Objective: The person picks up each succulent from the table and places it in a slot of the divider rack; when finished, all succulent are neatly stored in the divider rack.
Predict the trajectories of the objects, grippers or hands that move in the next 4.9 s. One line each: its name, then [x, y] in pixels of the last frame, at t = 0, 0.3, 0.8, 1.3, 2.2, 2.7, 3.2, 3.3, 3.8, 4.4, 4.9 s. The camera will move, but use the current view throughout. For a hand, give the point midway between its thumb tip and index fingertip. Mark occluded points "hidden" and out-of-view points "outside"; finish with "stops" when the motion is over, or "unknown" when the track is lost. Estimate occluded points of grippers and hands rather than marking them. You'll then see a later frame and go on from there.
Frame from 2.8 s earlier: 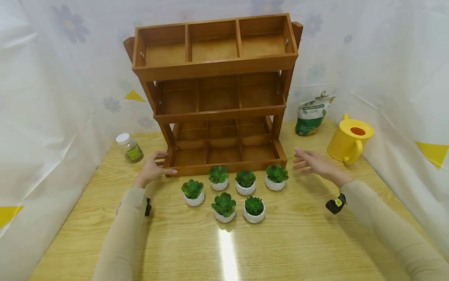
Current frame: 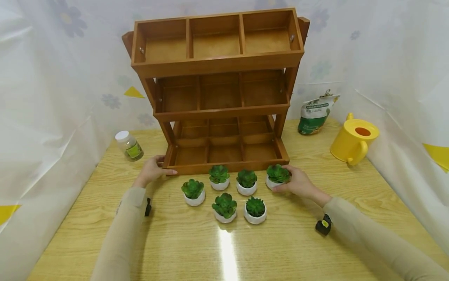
green succulent in white pot: [278, 177] [278, 177] [277, 164] [268, 143] [260, 149] stops
right hand: [279, 178] [278, 178] [277, 164] [269, 143] [263, 150] [265, 150] [265, 151] [265, 151] [265, 150] [266, 150] [270, 148]

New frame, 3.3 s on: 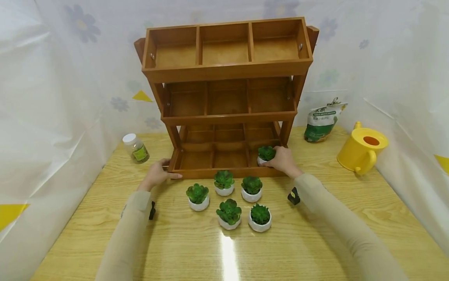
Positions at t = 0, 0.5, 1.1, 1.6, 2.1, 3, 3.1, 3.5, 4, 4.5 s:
right hand: [270, 156] [271, 156] [271, 156] [276, 154] [265, 186] [254, 189] stops

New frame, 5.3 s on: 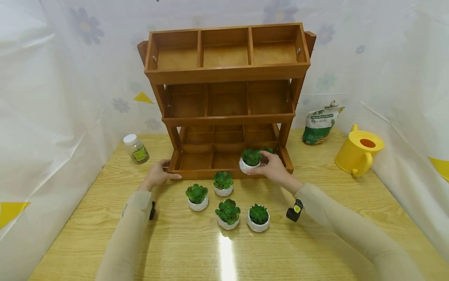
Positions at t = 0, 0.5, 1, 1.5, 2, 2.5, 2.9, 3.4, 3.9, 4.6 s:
dark green succulent in white pot: [250, 161] [245, 154] [236, 151] [231, 152] [230, 153] [229, 155] stops
right hand: [252, 162] [246, 156] [237, 152] [231, 153] [230, 154] [230, 157] stops

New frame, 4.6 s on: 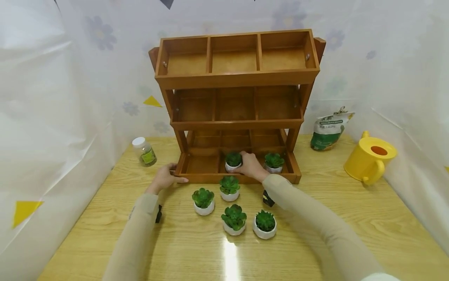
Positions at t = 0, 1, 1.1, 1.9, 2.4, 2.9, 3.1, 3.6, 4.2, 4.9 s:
right hand: [237, 163] [237, 163] [237, 163] [240, 161] [243, 165] [241, 185] [238, 188] [232, 188] stops

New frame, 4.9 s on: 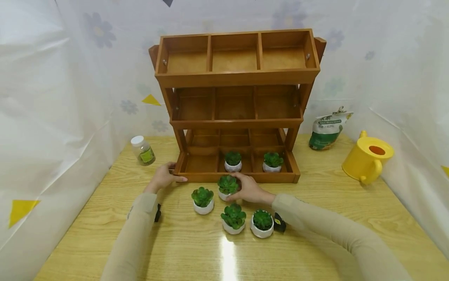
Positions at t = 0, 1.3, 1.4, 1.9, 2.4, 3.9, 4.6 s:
light green succulent in white pot: [228, 187] [226, 178] [225, 175] [216, 163] [206, 158] [197, 162] [196, 163]
right hand: [228, 186] [227, 178] [225, 175] [217, 162] [208, 158] [199, 161] [199, 161]

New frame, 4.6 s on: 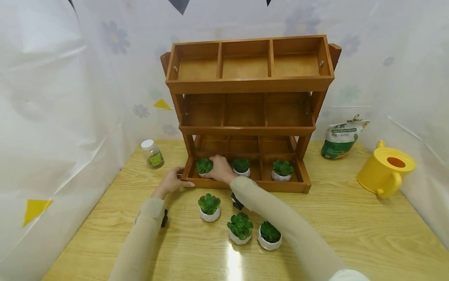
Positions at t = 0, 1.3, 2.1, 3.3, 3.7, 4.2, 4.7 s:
spiky succulent in white pot: [269, 236] [269, 236] [269, 236] [269, 236] [271, 236] [271, 234] [277, 213]
right hand: [207, 166] [211, 162] [261, 183] [271, 235] [271, 236] [272, 234] [278, 214]

